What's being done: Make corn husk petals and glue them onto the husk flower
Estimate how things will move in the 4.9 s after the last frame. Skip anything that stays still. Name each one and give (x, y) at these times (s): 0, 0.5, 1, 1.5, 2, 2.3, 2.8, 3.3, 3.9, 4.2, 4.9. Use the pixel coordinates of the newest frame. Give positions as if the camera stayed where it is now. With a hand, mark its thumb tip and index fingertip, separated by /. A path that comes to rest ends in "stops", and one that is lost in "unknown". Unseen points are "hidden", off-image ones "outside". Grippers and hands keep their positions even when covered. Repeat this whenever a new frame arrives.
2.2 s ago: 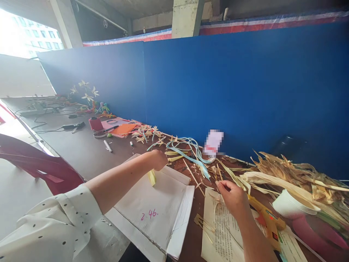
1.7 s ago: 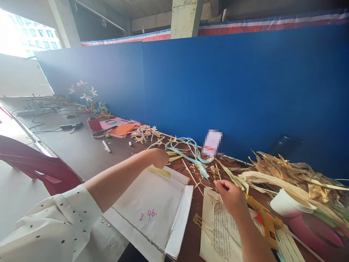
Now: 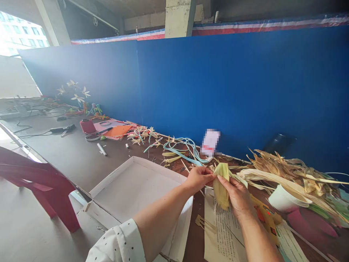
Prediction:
wide yellow-green corn husk piece: (221, 186) (219, 180) (216, 180) (218, 183) (211, 191) (207, 191) (207, 190) (205, 189) (208, 191) (211, 188) (202, 172)
thin corn husk strip: hidden hidden hidden hidden hidden hidden hidden hidden hidden (220, 178) (231, 179)
left hand: (218, 175)/(213, 177) (214, 171)/(211, 174) (213, 170)/(209, 173) (215, 170)/(209, 173) (221, 181)/(218, 178) (219, 179)/(217, 178) (219, 177)/(216, 176) (217, 178)/(213, 176) (213, 177)/(207, 179) (214, 174)/(209, 176) (196, 160)/(194, 163)
right hand: (219, 177)/(217, 174) (224, 175)/(226, 174) (223, 176)/(228, 177) (222, 177)/(229, 179) (211, 184)/(213, 180) (213, 183)/(213, 179) (214, 180)/(217, 181) (215, 180)/(215, 178) (214, 179)/(216, 182) (221, 176)/(221, 178) (236, 173)/(237, 176)

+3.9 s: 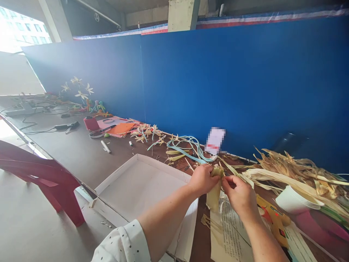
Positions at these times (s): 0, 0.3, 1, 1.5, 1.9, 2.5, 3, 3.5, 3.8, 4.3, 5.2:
wide yellow-green corn husk piece: (214, 191) (218, 188) (208, 171) (200, 165) (211, 176) (210, 178) (209, 179) (185, 171) (182, 148) (183, 146) (197, 148)
thin corn husk strip: hidden (226, 177) (239, 179) (240, 182) (236, 177) (235, 183) (227, 181) (228, 182) (229, 182) (226, 183) (226, 178)
left hand: (219, 176)/(213, 178) (220, 173)/(215, 175) (202, 159)/(199, 162) (199, 152)/(197, 154) (214, 166)/(211, 165) (216, 168)/(213, 168) (216, 168)/(213, 171) (192, 164)/(186, 163) (178, 146)/(176, 146) (182, 144)/(180, 145) (228, 183)/(223, 183)
right hand: (221, 178)/(222, 181) (228, 175)/(227, 177) (244, 172)/(245, 176) (243, 172)/(245, 172) (236, 174)/(238, 169) (233, 173)/(231, 171) (227, 175)/(226, 168) (228, 175)/(227, 169) (227, 175)/(227, 170) (226, 175)/(226, 170) (229, 172)/(230, 165)

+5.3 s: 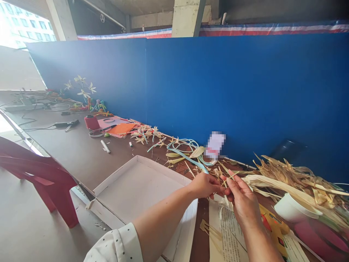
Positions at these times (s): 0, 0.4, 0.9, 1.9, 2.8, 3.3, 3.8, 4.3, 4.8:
thin corn husk strip: (226, 183) (228, 183) (230, 186) (224, 182) (226, 185) (226, 186) (223, 185) (219, 187) (217, 183)
left hand: (228, 189)/(221, 191) (229, 191)/(221, 194) (233, 195)/(227, 196) (223, 184)/(225, 191) (229, 187)/(226, 192) (226, 188)/(224, 193) (219, 185)/(218, 185) (219, 182)/(219, 184) (217, 180)/(214, 180)
right hand: (228, 178)/(228, 170) (233, 178)/(230, 177) (236, 178)/(234, 179) (229, 181)/(225, 175) (230, 179)/(228, 178) (229, 180)/(230, 183) (226, 181)/(228, 183) (219, 187)/(219, 191) (219, 186)/(218, 185)

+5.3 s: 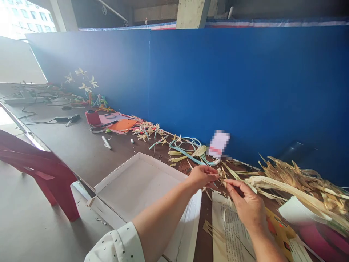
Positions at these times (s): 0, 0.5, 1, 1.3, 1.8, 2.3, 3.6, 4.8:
thin corn husk strip: (222, 178) (227, 181) (226, 180) (226, 181) (226, 183) (227, 184) (226, 182) (220, 174)
left hand: (221, 176)/(218, 175) (230, 182)/(224, 180) (225, 180)/(223, 181) (223, 180)/(223, 181) (225, 184)/(223, 185) (224, 186)/(225, 187) (226, 181)/(225, 179) (214, 171)/(216, 172)

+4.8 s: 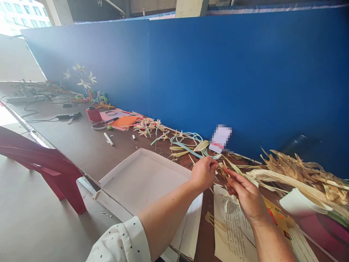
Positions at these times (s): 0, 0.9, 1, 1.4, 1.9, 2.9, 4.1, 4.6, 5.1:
thin corn husk strip: (221, 168) (228, 179) (228, 180) (225, 178) (230, 181) (232, 182) (232, 179) (234, 180) (235, 172)
left hand: (216, 165)/(217, 166) (224, 173)/(223, 174) (222, 172)/(223, 173) (222, 168)/(221, 169) (238, 184)/(230, 184) (241, 184)/(230, 186) (237, 179)/(235, 185) (237, 181)/(233, 186) (229, 175)/(231, 176)
right hand: (228, 177)/(224, 169) (229, 176)/(227, 177) (228, 177)/(226, 178) (228, 176)/(224, 175) (233, 174)/(231, 173) (235, 174)/(236, 176) (237, 173)/(238, 174) (238, 173)/(240, 175) (259, 171)/(246, 169)

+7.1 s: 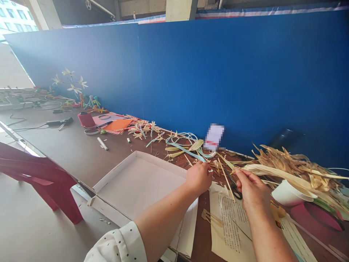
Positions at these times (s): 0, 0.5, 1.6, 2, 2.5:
thin corn husk strip: (232, 172) (222, 174) stops
left hand: (211, 172)/(210, 171) (221, 171)/(222, 165) (220, 168)/(219, 168) (222, 170)/(220, 168) (220, 171)/(219, 171)
right hand: (236, 169)/(235, 167) (222, 176)/(222, 177) (224, 174)/(221, 172) (223, 173)/(220, 173) (220, 173)/(221, 172)

